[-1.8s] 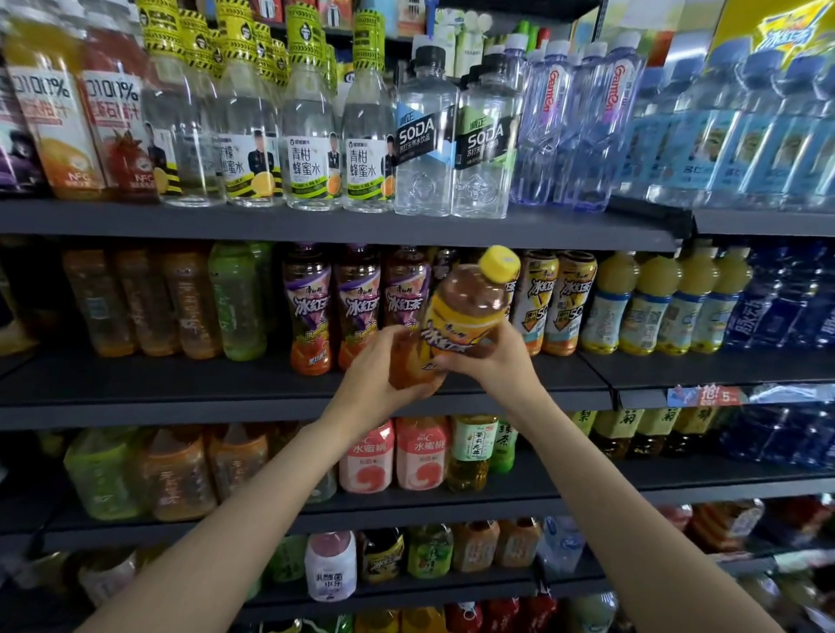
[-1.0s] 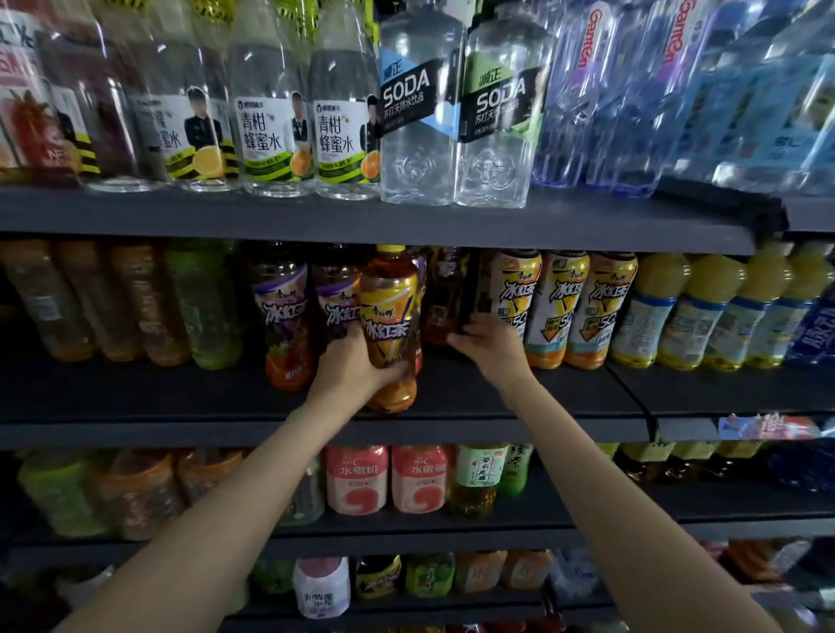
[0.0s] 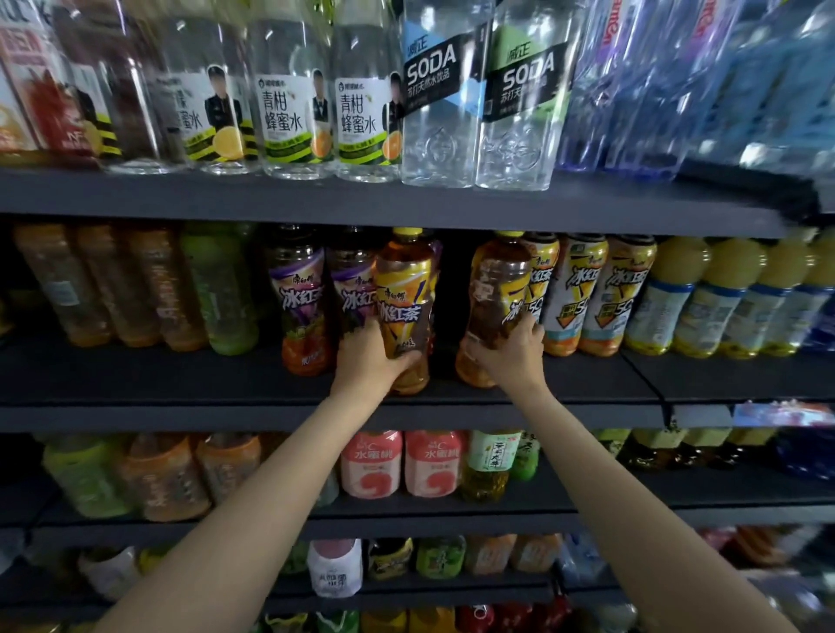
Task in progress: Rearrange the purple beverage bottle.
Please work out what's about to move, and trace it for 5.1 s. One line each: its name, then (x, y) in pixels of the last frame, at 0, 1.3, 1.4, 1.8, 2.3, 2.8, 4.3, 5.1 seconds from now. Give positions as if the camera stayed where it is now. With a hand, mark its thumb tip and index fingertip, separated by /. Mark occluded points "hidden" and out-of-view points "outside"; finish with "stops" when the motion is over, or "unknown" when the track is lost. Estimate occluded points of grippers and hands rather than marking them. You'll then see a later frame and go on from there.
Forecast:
yellow-capped iced tea bottle: (406, 311) (373, 334) (373, 334) (373, 334) (373, 334) (403, 311) (448, 309) (488, 280)
yellow-capped iced tea bottle: (497, 309) (446, 395) (446, 407) (476, 387) (499, 334) (491, 316) (476, 258) hidden
left hand: (420, 348)/(384, 323) (425, 427)/(417, 340) (425, 435)/(425, 344) (431, 449)/(439, 407) (449, 412)/(417, 336) (418, 348)/(380, 311) (456, 353)/(422, 335) (489, 316)/(454, 298)
right hand: (463, 340)/(512, 318) (491, 299)/(518, 319) (478, 316)/(513, 326) (486, 342)/(532, 271) (452, 351)/(495, 324) (470, 348)/(503, 293) (516, 329)/(534, 317) (526, 345)/(542, 331)

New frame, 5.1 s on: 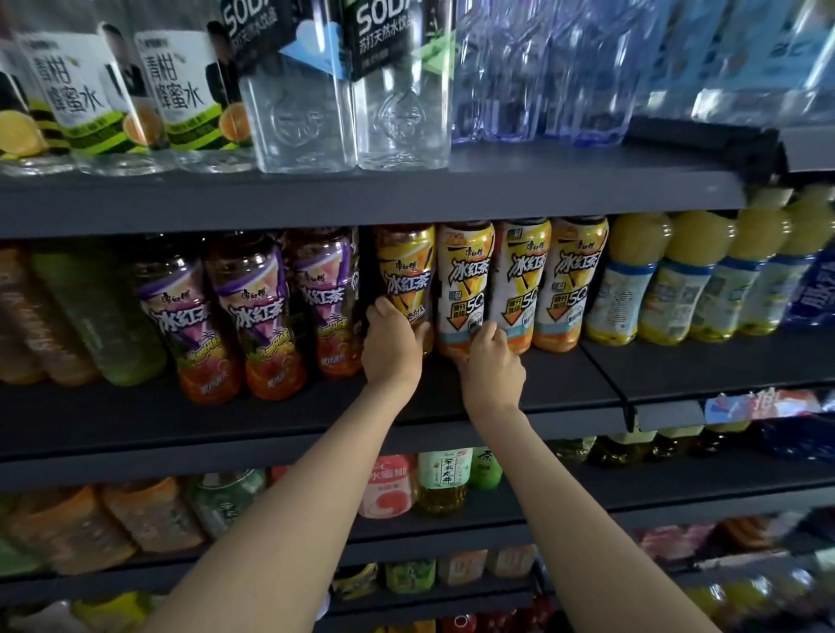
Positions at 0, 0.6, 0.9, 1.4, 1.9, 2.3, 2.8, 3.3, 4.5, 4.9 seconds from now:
yellow-capped iced tea bottle: (406, 281) (369, 278) stops
purple-label iced tea bottle: (327, 300) (327, 300) (311, 307) (122, 417) outside outside (85, 414) (174, 393) (198, 351) (198, 351)
purple-label iced tea bottle: hidden hidden hidden (252, 279) (252, 279) (252, 279) (252, 279) (252, 279) (252, 279) (315, 281)
left hand: (424, 318)/(385, 300) (293, 388)/(282, 350) (263, 403)/(253, 364) (253, 459)/(252, 419) (86, 467)/(88, 367) (128, 499)/(136, 370) (225, 455)/(177, 352) (279, 433)/(263, 357) (279, 352)/(251, 336) (277, 355)/(245, 332)
right hand: (471, 348)/(487, 330) (332, 321)/(372, 285) (309, 329)/(356, 310) (235, 384)/(282, 357) (194, 340)/(244, 346) (207, 352)/(254, 352) (208, 354)/(299, 341) (279, 390)/(330, 330) (316, 339)/(349, 311) (334, 303)/(360, 282)

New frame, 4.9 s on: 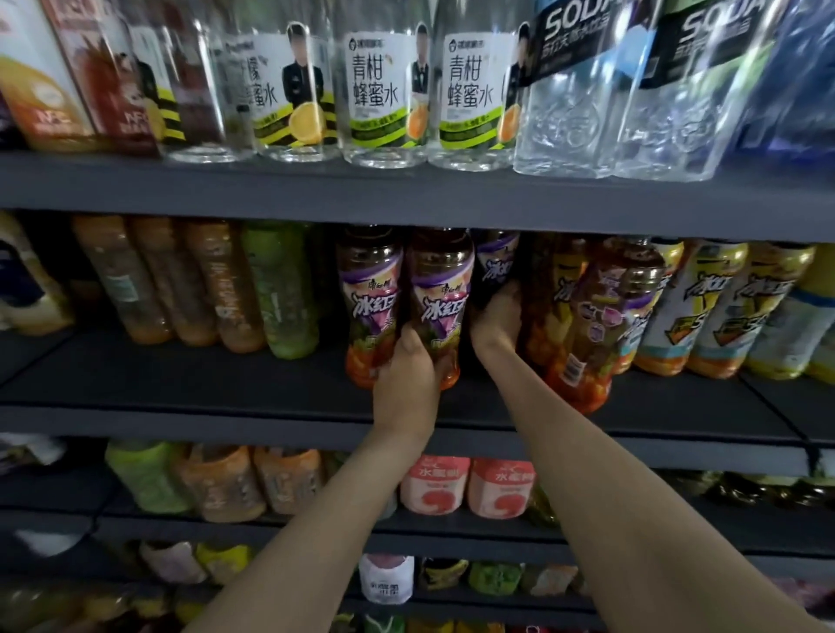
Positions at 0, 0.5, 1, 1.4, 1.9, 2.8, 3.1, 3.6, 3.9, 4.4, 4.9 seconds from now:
purple-label iced tea bottle: (494, 281) (510, 326) (485, 413) (462, 445) (466, 416) (416, 379) (314, 352) (306, 319) (308, 316) (309, 306) (308, 302)
purple-label iced tea bottle: hidden hidden hidden hidden hidden hidden hidden (486, 268) (486, 268) (492, 269) (500, 292)
left hand: (443, 348)/(409, 322) (439, 381)/(411, 321) (490, 491)/(469, 417) (426, 469)/(412, 379) (417, 448)/(371, 332) (453, 433)/(412, 348) (368, 390)/(323, 352) (342, 345)/(293, 319) (344, 340)/(283, 316) (342, 341)/(286, 331) (341, 341)/(282, 330)
right hand: (480, 302)/(503, 284) (476, 355)/(522, 335) (487, 396)/(498, 368) (507, 347)/(514, 337) (501, 318)/(532, 332) (361, 390)/(445, 303) (352, 381)/(396, 312) (461, 359)/(484, 338) (478, 317)/(507, 304) (489, 285)/(500, 279) (474, 342)/(514, 319)

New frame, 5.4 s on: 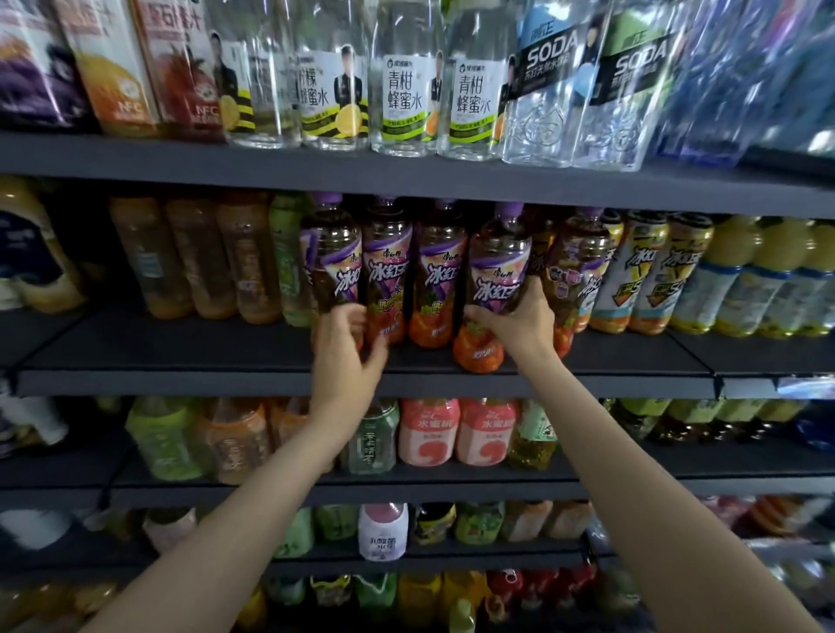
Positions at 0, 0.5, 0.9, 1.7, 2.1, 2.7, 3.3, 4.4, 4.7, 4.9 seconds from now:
purple-label iced tea bottle: (575, 277) (575, 277) (575, 277) (575, 277) (575, 277) (575, 277) (575, 277) (586, 266) (577, 276) (537, 278)
purple-label iced tea bottle: (493, 287) (477, 317) (479, 304) (490, 288) (502, 290) (526, 284) (492, 283) (480, 252) stops
left hand: (385, 333)/(363, 306) (445, 365)/(413, 313) (419, 361)/(405, 302) (436, 350)/(416, 307) (444, 348)/(415, 265) (425, 335)/(424, 301) (447, 333)/(448, 285) (424, 349)/(452, 305) stops
right hand: (469, 303)/(513, 282) (492, 294)/(492, 314) (476, 283)/(481, 285) (472, 277)/(494, 265) (493, 269)/(494, 278) (494, 307)/(533, 270) (472, 311)/(508, 284) (521, 292)/(543, 262) (540, 313)/(579, 301) (506, 321)/(544, 301)

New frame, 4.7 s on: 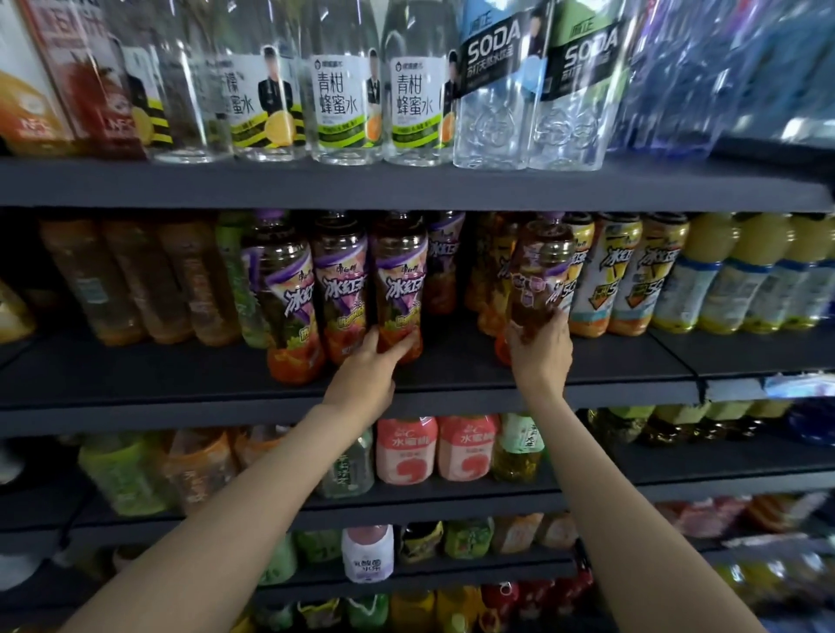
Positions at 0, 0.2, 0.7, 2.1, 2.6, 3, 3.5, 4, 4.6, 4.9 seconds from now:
purple-label iced tea bottle: (539, 287) (490, 290) (433, 264) hidden hidden hidden hidden hidden hidden hidden
purple-label iced tea bottle: (284, 298) (284, 298) (284, 298) (457, 293) (459, 277) (460, 274) (379, 265) stops
purple-label iced tea bottle: (401, 285) (401, 285) (401, 285) (401, 285) (404, 281) (404, 294) (298, 348) (205, 346) (286, 348) (298, 345)
left hand: (386, 370)/(417, 321) (385, 372)/(415, 320) (284, 344)/(242, 316) (408, 339)/(370, 294) (418, 323)/(381, 308) (420, 341)/(385, 319) (323, 376)/(309, 342) (213, 359)/(245, 356) (312, 394)/(319, 334) (351, 414)/(331, 342)
right hand: (511, 322)/(552, 307) (475, 332)/(515, 309) (435, 302)/(475, 276) (435, 333)/(468, 309) (436, 311)/(470, 300) (439, 319)/(472, 300) (318, 305)/(385, 311) (332, 283)/(364, 291) (342, 325)/(390, 297) (309, 350)/(373, 300)

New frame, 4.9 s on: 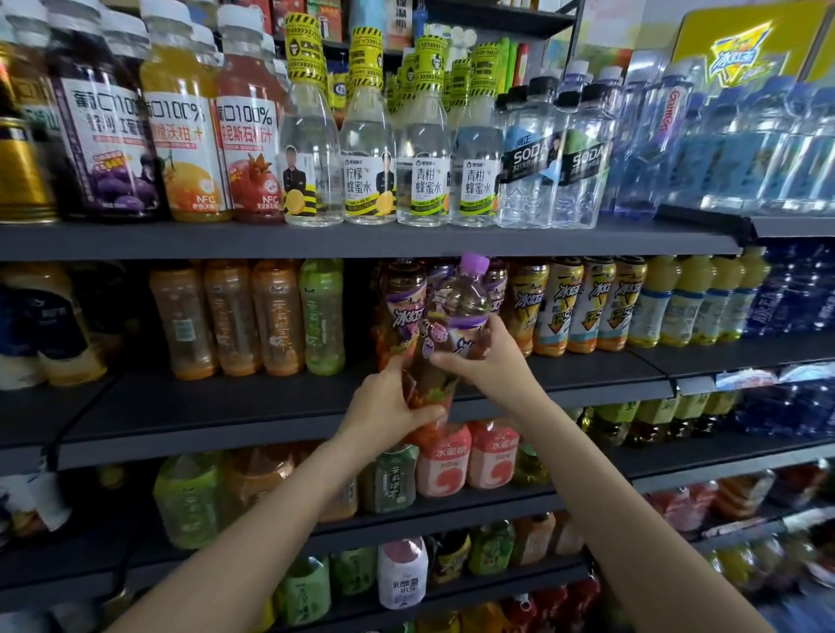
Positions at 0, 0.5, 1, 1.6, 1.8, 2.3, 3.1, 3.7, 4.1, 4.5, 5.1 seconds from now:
purple-label iced tea bottle: (450, 342) (441, 332) (360, 331) (354, 322) (353, 321) (352, 320) stops
purple-label iced tea bottle: (441, 274) (441, 274) (441, 274) (441, 295) (441, 301) (440, 305) (452, 332) (444, 368) (435, 362) (435, 360) (425, 351)
left hand: (446, 406)/(417, 356) (448, 389)/(433, 337) (376, 373)/(348, 325) (371, 351)/(335, 326) (370, 350)/(333, 329) (370, 349)/(331, 331) (419, 388)/(412, 370) (420, 394)/(392, 354) (410, 383)/(381, 323) (406, 410)/(405, 374) (433, 400)/(412, 361)
right hand: (424, 356)/(456, 320) (424, 355)/(441, 308) (438, 354)/(454, 332) (431, 329)/(453, 310) (434, 334)/(459, 309) (434, 335)/(455, 320) (431, 359)/(462, 334) (442, 344)/(453, 361) (458, 322)/(456, 340) (431, 366)/(444, 332) (407, 337)/(457, 261)

